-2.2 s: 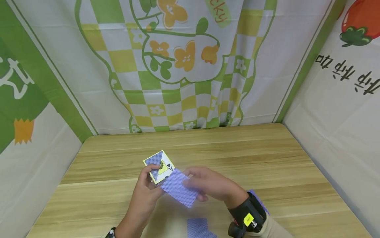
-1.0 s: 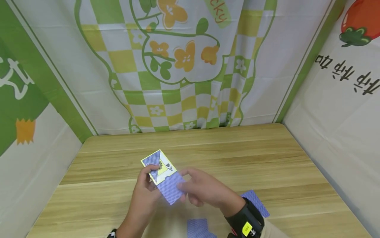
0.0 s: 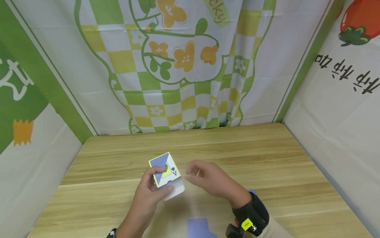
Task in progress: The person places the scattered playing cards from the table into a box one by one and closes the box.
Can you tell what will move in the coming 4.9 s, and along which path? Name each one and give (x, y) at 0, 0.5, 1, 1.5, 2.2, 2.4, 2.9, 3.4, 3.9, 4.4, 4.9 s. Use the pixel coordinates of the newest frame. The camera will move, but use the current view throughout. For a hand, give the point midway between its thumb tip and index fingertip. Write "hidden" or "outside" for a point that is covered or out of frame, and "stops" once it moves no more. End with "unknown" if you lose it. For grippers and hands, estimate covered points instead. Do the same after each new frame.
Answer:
blue-backed playing card: (198, 229) (198, 229) (196, 228) (198, 204) (214, 188) (215, 188) (215, 182) (209, 176) (198, 192) (185, 205) (180, 200)
right hand: (182, 175) (192, 218) (186, 233) (190, 199) (208, 186) (208, 187) (208, 181) (204, 175) (192, 189) (183, 202) (181, 200)

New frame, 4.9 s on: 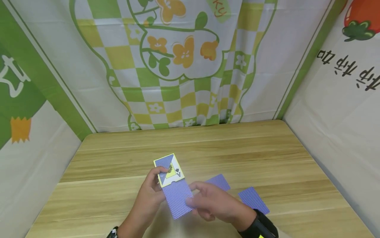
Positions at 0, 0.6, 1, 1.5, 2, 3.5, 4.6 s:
playing card box: (169, 171) (175, 174) (178, 176) (176, 174) stops
blue-backed playing card: (217, 185) (217, 185) (217, 185) (217, 185) (217, 185) (214, 191) (214, 195)
left hand: (166, 179) (171, 184) (175, 186) (173, 184) stops
right hand: (181, 198) (184, 191) (187, 188) (196, 177) (208, 172) (210, 186) (209, 191)

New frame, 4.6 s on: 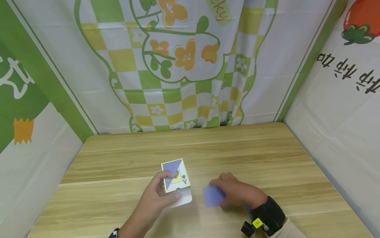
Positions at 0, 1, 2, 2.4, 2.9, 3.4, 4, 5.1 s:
blue-backed playing card: (216, 195) (213, 185) (207, 187) (195, 203) (190, 204) (189, 201) (185, 197) (181, 192)
right hand: (210, 193) (208, 184) (199, 191) (192, 207) (187, 207) (187, 202) (185, 198) (181, 195)

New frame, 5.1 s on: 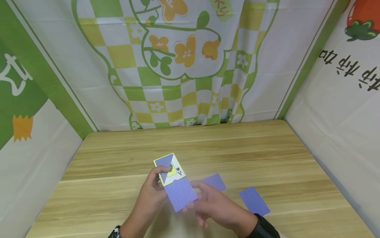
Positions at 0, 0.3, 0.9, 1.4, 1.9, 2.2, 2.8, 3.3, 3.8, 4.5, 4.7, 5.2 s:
playing card box: (170, 169) (175, 173) (181, 176) (177, 175) stops
blue-backed playing card: (255, 202) (255, 202) (255, 202) (255, 202) (255, 202) (255, 204) (253, 203) (250, 200) (248, 198) (246, 197) (246, 197) (242, 190)
left hand: (168, 177) (172, 182) (177, 186) (174, 183) stops
right hand: (181, 193) (186, 191) (188, 185) (206, 166) (231, 161) (239, 177) (241, 195) (237, 190) (231, 189) (228, 189) (227, 189) (226, 181)

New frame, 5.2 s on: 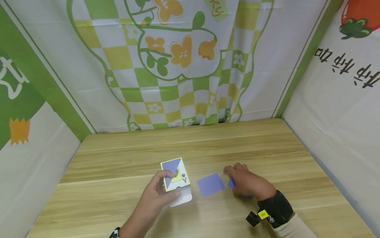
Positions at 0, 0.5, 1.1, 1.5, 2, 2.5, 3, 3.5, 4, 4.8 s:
blue-backed playing card: (239, 188) (234, 177) (219, 179) (206, 183) (192, 207) (187, 211) (189, 203) (182, 202) (181, 195) hidden
right hand: (224, 180) (218, 162) (208, 169) (199, 176) (191, 204) (187, 208) (188, 198) (185, 200) (185, 194) (193, 182)

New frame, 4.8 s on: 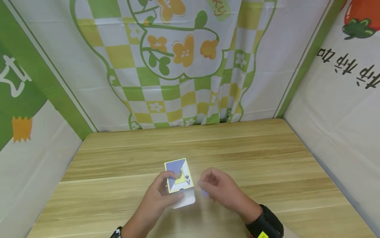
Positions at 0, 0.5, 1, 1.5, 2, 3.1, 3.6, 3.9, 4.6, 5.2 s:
blue-backed playing card: (206, 192) (206, 192) (212, 187) (217, 195) (219, 200) (218, 203) (217, 197) (218, 185) (208, 174) (198, 187)
right hand: (195, 181) (201, 176) (202, 182) (206, 191) (213, 197) (212, 202) (209, 190) (210, 179) (207, 169) (201, 181)

